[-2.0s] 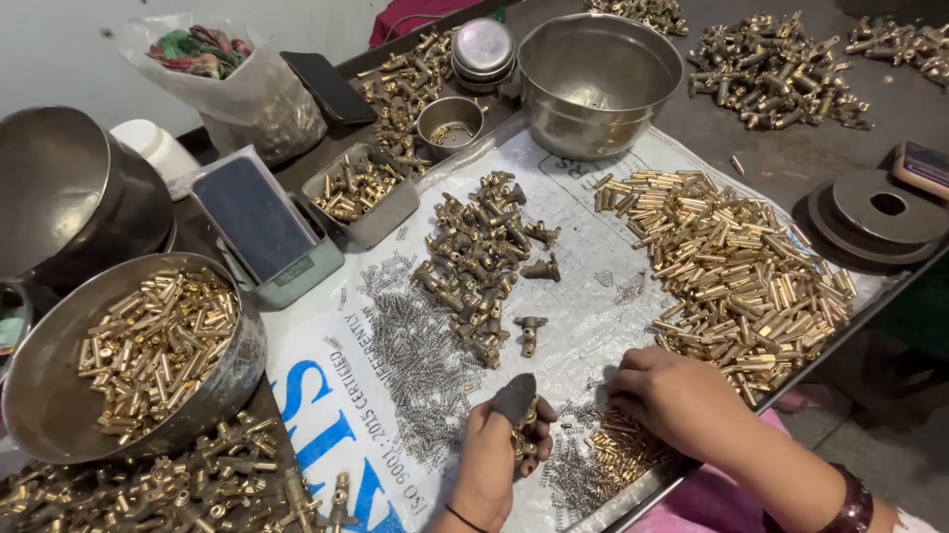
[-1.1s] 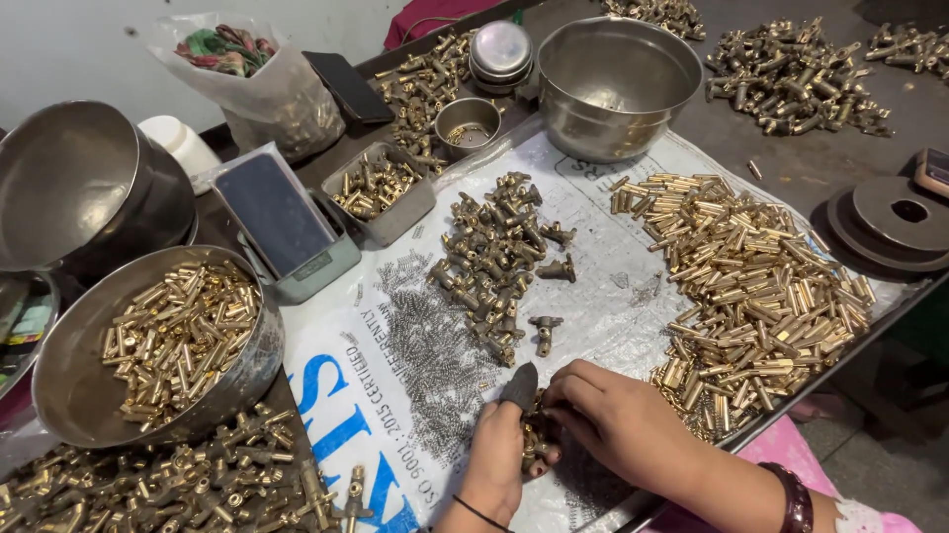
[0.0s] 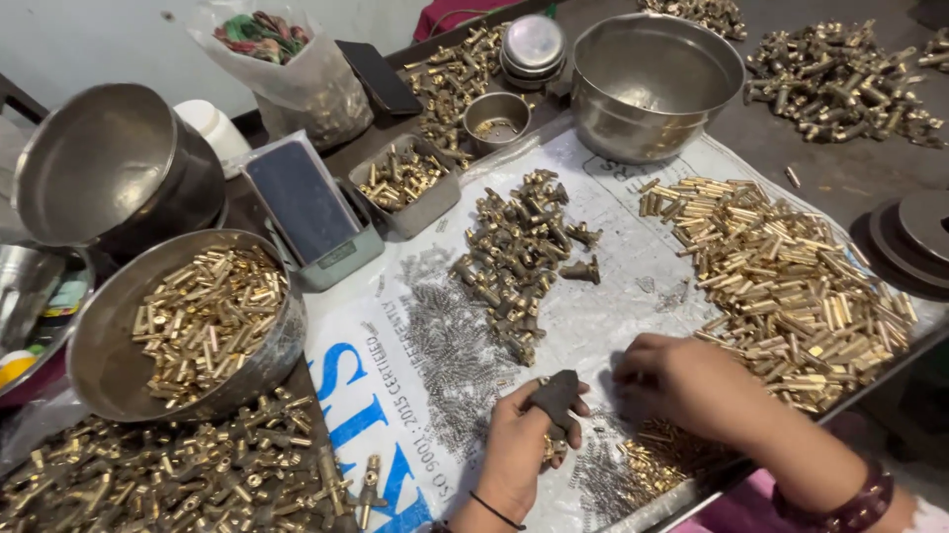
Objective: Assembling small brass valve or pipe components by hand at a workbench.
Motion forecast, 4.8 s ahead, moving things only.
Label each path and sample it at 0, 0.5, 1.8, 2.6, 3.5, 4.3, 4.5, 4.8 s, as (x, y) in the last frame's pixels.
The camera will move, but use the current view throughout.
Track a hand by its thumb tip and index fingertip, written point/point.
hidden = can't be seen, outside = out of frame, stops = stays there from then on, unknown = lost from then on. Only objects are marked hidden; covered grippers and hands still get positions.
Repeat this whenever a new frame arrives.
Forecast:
T-shaped brass valve body: (555, 360) (538, 392) (555, 390) (578, 415) hidden hidden hidden hidden
left hand: (560, 392)/(581, 389) (557, 413)/(568, 389) (562, 416)/(579, 393) (584, 444)/(597, 412) (558, 389)/(587, 417) (545, 377)/(578, 417) (539, 379)/(572, 406) (540, 381)/(560, 409)
right hand: (626, 391)/(613, 371) (580, 419)/(589, 389) (613, 342)/(603, 327) (593, 388)/(584, 383) (682, 380)/(676, 358) (621, 398)/(614, 383) (583, 418)/(585, 404) (580, 426)/(583, 409)

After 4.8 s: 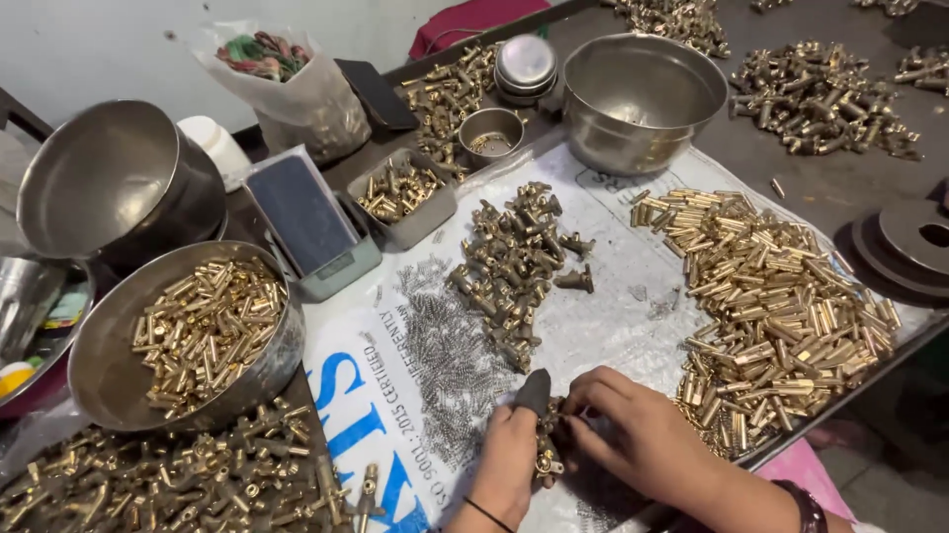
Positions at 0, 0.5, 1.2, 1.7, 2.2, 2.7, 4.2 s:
handful of brass valve bodies: (549, 444) (570, 454) (546, 444) (557, 459) (561, 463) hidden (571, 472)
T-shaped brass valve body: (575, 280) (575, 280) (530, 385) (551, 404) (555, 405) (564, 428) hidden
left hand: (535, 385)/(555, 412) (568, 406)/(592, 412) (543, 404)/(558, 376) (561, 426)/(581, 395) (566, 427)/(578, 399) (583, 438)/(579, 401) (578, 416)/(597, 435)
right hand: (574, 428)/(577, 411) (587, 346)/(585, 329) (598, 395)/(589, 376) (599, 387)/(592, 367) (598, 394)/(589, 372) (591, 420)/(582, 399) (601, 430)/(597, 406)

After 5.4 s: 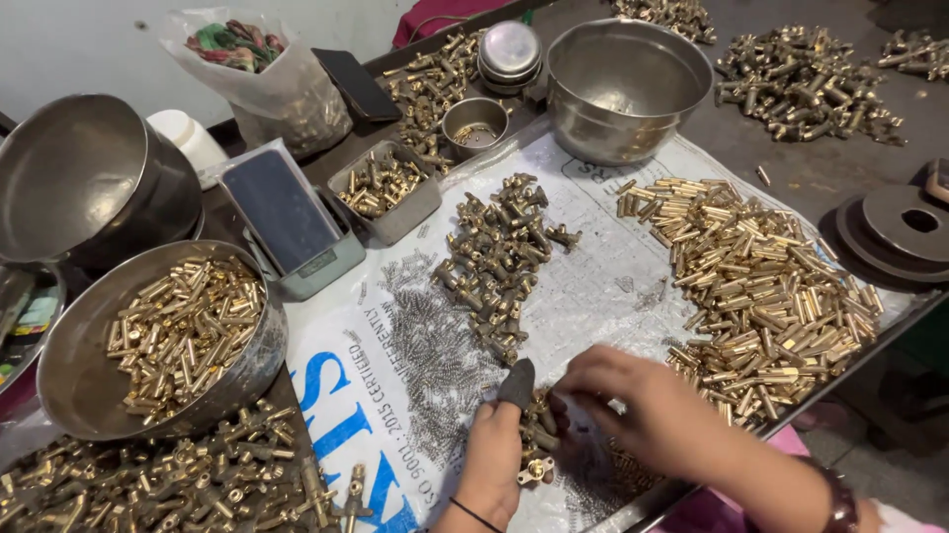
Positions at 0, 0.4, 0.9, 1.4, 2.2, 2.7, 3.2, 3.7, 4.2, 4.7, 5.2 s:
T-shaped brass valve body: hidden hidden hidden hidden (540, 374) (559, 362) (545, 398) (537, 416) (532, 419) (542, 415) (549, 422)
left hand: (516, 373)/(545, 405) (525, 384)/(544, 400) (542, 401)/(563, 412) (247, 498)/(205, 463) (505, 372)/(520, 344) (538, 400)/(548, 338) (555, 436)/(571, 402) (554, 441)/(568, 406) (559, 440)/(572, 422) (554, 452)/(568, 414) (570, 446)/(583, 425)
right hand: (588, 404)/(571, 384) (571, 426)/(561, 401) (572, 431)/(575, 414) (603, 413)/(601, 393) (683, 321)/(675, 304) (609, 405)/(597, 391) (599, 417)/(582, 383) (600, 415)/(582, 388) (596, 439)/(578, 410) (593, 431)/(592, 417) (604, 430)/(594, 416)

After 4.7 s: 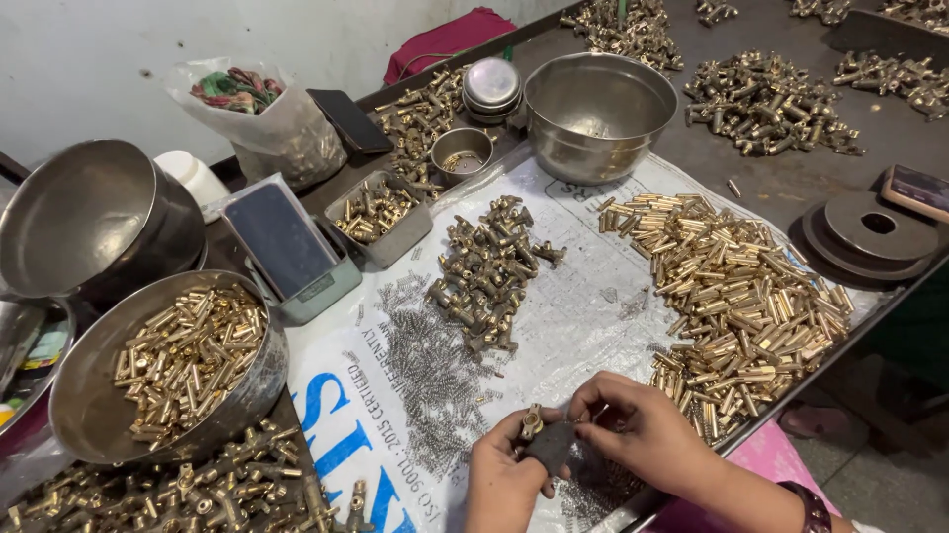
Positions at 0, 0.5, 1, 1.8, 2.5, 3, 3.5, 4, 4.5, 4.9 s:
T-shaped brass valve body: (532, 422) (539, 428) (555, 441) (545, 364) (551, 380) (565, 377) (554, 391) (536, 381) (552, 400) hidden
left hand: (545, 457)/(557, 420) (560, 450)/(571, 429) (564, 457)/(557, 418) (560, 384)/(573, 362) (568, 392)/(574, 368) (575, 400)/(585, 380) (558, 364)/(576, 379) (522, 339)/(555, 381) (538, 366)/(563, 382) (550, 360)/(559, 393)
right hand: (580, 433)/(578, 420) (590, 432)/(581, 420) (578, 434)/(573, 417) (655, 281)/(661, 278) (583, 352)/(564, 352) (583, 344)/(563, 343) (612, 335)/(604, 323) (620, 392)/(612, 374) (564, 374)/(563, 360) (534, 255)/(525, 230)

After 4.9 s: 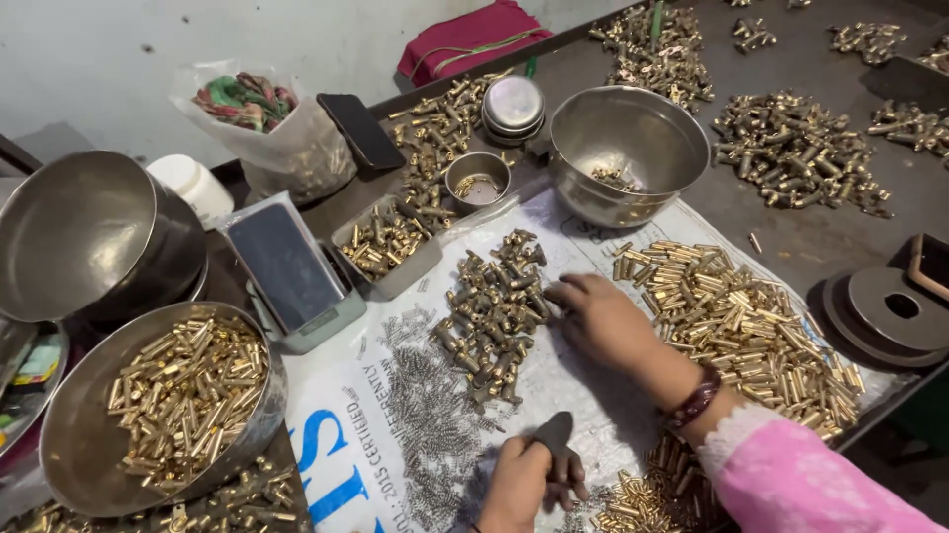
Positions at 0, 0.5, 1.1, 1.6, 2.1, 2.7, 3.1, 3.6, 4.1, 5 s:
T-shaped brass valve body: (555, 303) (545, 426) (531, 429) (568, 450) (560, 442) (562, 440) (565, 447) (556, 451) (546, 455) (544, 463)
left hand: (565, 426)/(571, 461) (561, 459)/(562, 418) (553, 444)/(561, 424) (576, 471)/(585, 439) (584, 459)/(591, 436) (570, 464)/(585, 439) (574, 470)/(584, 442) (571, 445)/(584, 462) (546, 407)/(566, 448) (538, 425)/(559, 440)
right hand: (560, 318)/(553, 289) (602, 430)/(593, 413) (600, 527)/(583, 498) (612, 438)/(601, 426) (654, 360)/(637, 332) (599, 396)/(592, 399) (591, 426)/(577, 425) (597, 450)/(585, 425) (644, 491)/(633, 477) (565, 451)/(568, 433)

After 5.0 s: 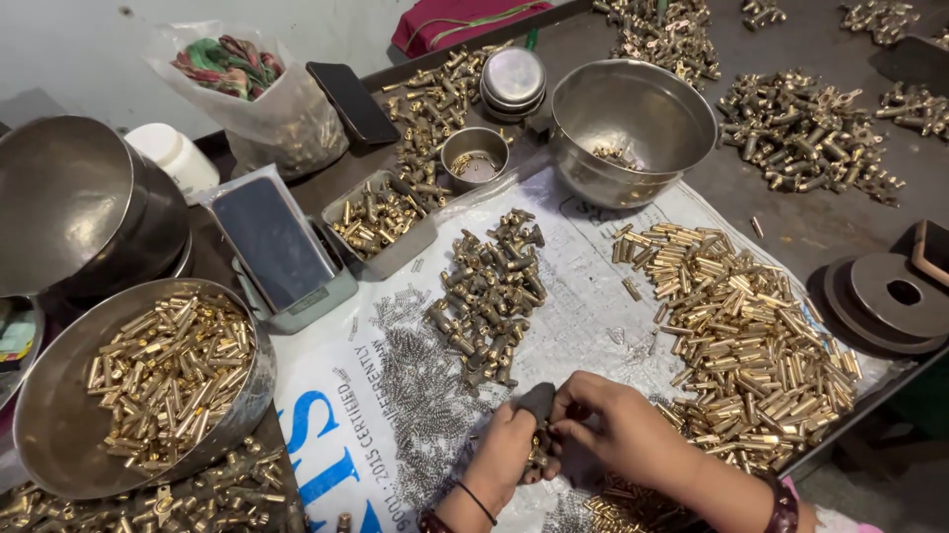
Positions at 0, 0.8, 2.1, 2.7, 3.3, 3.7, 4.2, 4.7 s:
T-shaped brass valve body: hidden (536, 398) (548, 418) (555, 419) (556, 428) (562, 420) (550, 429) (555, 414)
left hand: (534, 404)/(555, 419) (551, 403)/(563, 404) (567, 431)/(575, 417) (574, 429)/(584, 418) (582, 443)/(582, 425) (576, 444)/(585, 425) (570, 449)/(575, 436) (573, 438)/(583, 416)
right hand: (562, 430)/(565, 413) (603, 384)/(600, 371) (570, 421)/(569, 407) (629, 297)/(638, 282) (578, 408)/(573, 406) (581, 393)/(573, 390) (565, 420)/(562, 403) (586, 402)/(571, 394)

